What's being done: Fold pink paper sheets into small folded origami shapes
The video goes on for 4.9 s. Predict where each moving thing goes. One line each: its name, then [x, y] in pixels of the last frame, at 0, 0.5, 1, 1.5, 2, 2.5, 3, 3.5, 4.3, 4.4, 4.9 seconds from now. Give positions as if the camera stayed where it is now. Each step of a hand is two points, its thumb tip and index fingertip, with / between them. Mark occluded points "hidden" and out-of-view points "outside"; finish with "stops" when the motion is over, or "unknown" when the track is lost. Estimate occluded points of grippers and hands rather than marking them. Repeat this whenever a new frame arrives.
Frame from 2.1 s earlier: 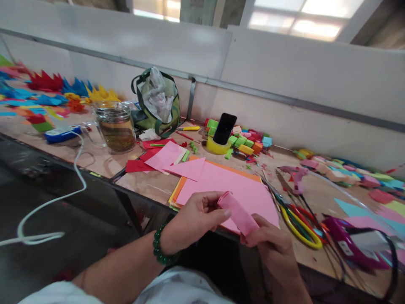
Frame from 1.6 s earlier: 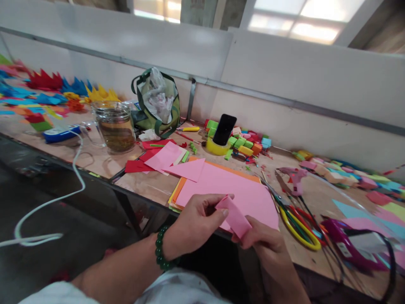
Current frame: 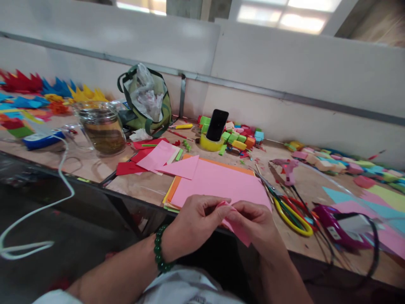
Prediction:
small folded pink paper: [236, 223] [236, 219] [235, 219] [234, 219] [233, 226] [230, 231] [230, 228] [228, 227] [228, 224] [228, 224] [222, 210]
left hand: [232, 206]/[234, 218] [235, 214]/[239, 220] [227, 209]/[233, 227] [226, 212]/[227, 225] [225, 211]/[218, 230] [212, 221]/[214, 229] [214, 212]/[210, 229] [219, 207]/[210, 222] [222, 205]/[208, 218] [223, 206]/[210, 218] [216, 198]/[199, 208]
right hand: [227, 211]/[225, 215] [230, 210]/[228, 214] [232, 209]/[228, 213] [229, 210]/[227, 211] [228, 219]/[225, 223] [223, 222]/[223, 230] [220, 221]/[226, 230] [218, 215]/[227, 227] [218, 212]/[226, 225] [218, 211]/[225, 224] [233, 208]/[231, 194]

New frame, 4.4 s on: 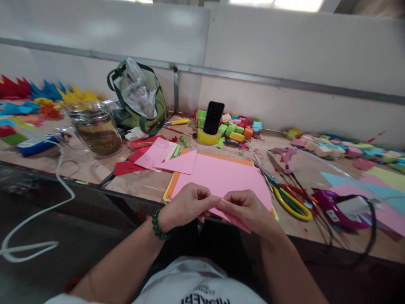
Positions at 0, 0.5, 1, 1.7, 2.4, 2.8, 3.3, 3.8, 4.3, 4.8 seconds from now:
small folded pink paper: [228, 215] [221, 202] [214, 200] [222, 205] [220, 215] [215, 216] [213, 216] [218, 217] [231, 180] [225, 175]
left hand: [223, 198]/[210, 210] [215, 191]/[199, 201] [219, 204]/[217, 206] [225, 212]/[218, 217] [228, 220]/[227, 220] [227, 215]/[225, 220] [229, 213]/[223, 221] [235, 215]/[229, 223] [238, 192]/[228, 187] [219, 180]/[223, 173]
right hand: [217, 203]/[225, 215] [232, 199]/[230, 186] [243, 188]/[229, 178] [236, 200]/[236, 209] [232, 202]/[237, 215] [235, 197]/[231, 214] [226, 204]/[228, 213] [228, 204]/[227, 208] [240, 164]/[243, 174] [234, 172]/[236, 174]

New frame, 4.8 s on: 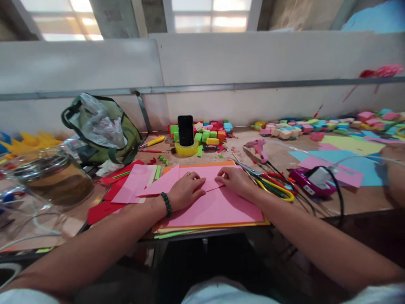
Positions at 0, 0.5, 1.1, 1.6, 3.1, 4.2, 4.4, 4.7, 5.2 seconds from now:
small folded pink paper: [209, 183] [209, 185] [205, 187] [212, 184] [205, 187] [208, 184] [204, 187] stops
left hand: [206, 190]/[207, 182] [200, 194]/[202, 197] [198, 200]/[198, 201] [203, 208]/[210, 195] [203, 209]/[204, 198] [198, 212]/[205, 194] [197, 208]/[201, 197] [196, 209]/[197, 201] [195, 210]/[196, 204]
right hand: [217, 178]/[219, 179] [217, 178]/[220, 176] [205, 182]/[211, 184] [215, 178]/[220, 178] [200, 182]/[207, 186] [220, 185]/[223, 183] [204, 182]/[210, 185] [202, 184]/[207, 184] [199, 183]/[203, 183]

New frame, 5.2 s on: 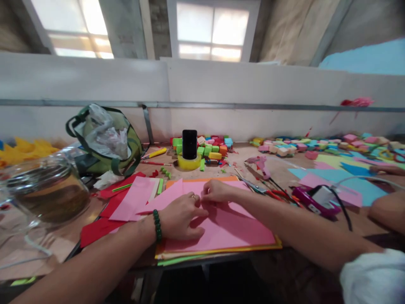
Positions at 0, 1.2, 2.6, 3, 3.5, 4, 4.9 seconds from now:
yellow, orange and blue origami figure: [215, 155] [215, 155] [185, 166] [184, 166] [182, 164] [182, 163] [186, 159]
left hand: [202, 229]/[202, 222] [208, 217]/[209, 199] [179, 168]/[187, 172] [177, 169]/[185, 168] [175, 167]/[181, 167] [176, 167]/[182, 166] [183, 170]/[181, 161]
right hand: [204, 198]/[208, 199] [218, 157]/[225, 156] [182, 160]/[186, 160] [182, 160]/[184, 157] [181, 159]/[183, 155] [181, 156]/[183, 154] [191, 147]/[186, 142]

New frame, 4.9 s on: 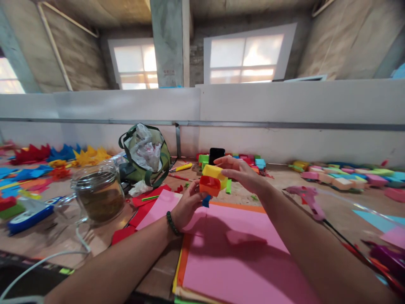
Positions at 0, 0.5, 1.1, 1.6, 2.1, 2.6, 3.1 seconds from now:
left hand: [209, 194]/[208, 182] [206, 191]/[204, 182] [208, 190]/[205, 184] [206, 186]/[202, 181] [204, 185]/[201, 185] [204, 187]/[199, 184] [203, 185]/[201, 181]
right hand: [220, 170]/[214, 163] [215, 181]/[206, 169] [212, 183]/[203, 172] [213, 183]/[204, 171] [212, 183]/[203, 173] [209, 185]/[202, 175] [207, 196]/[200, 167]

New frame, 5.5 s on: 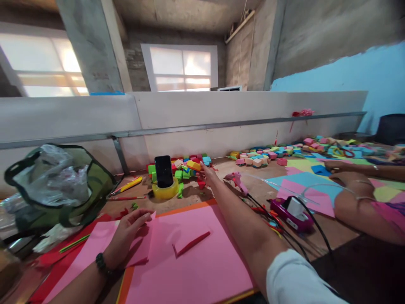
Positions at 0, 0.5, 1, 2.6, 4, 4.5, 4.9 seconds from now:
yellow, orange and blue origami figure: hidden hidden [191, 170] [188, 181] stops
left hand: [152, 213]/[153, 213] [156, 215]/[155, 215] [154, 215]/[154, 215] [154, 215]/[155, 215] [180, 259]/[184, 256] stops

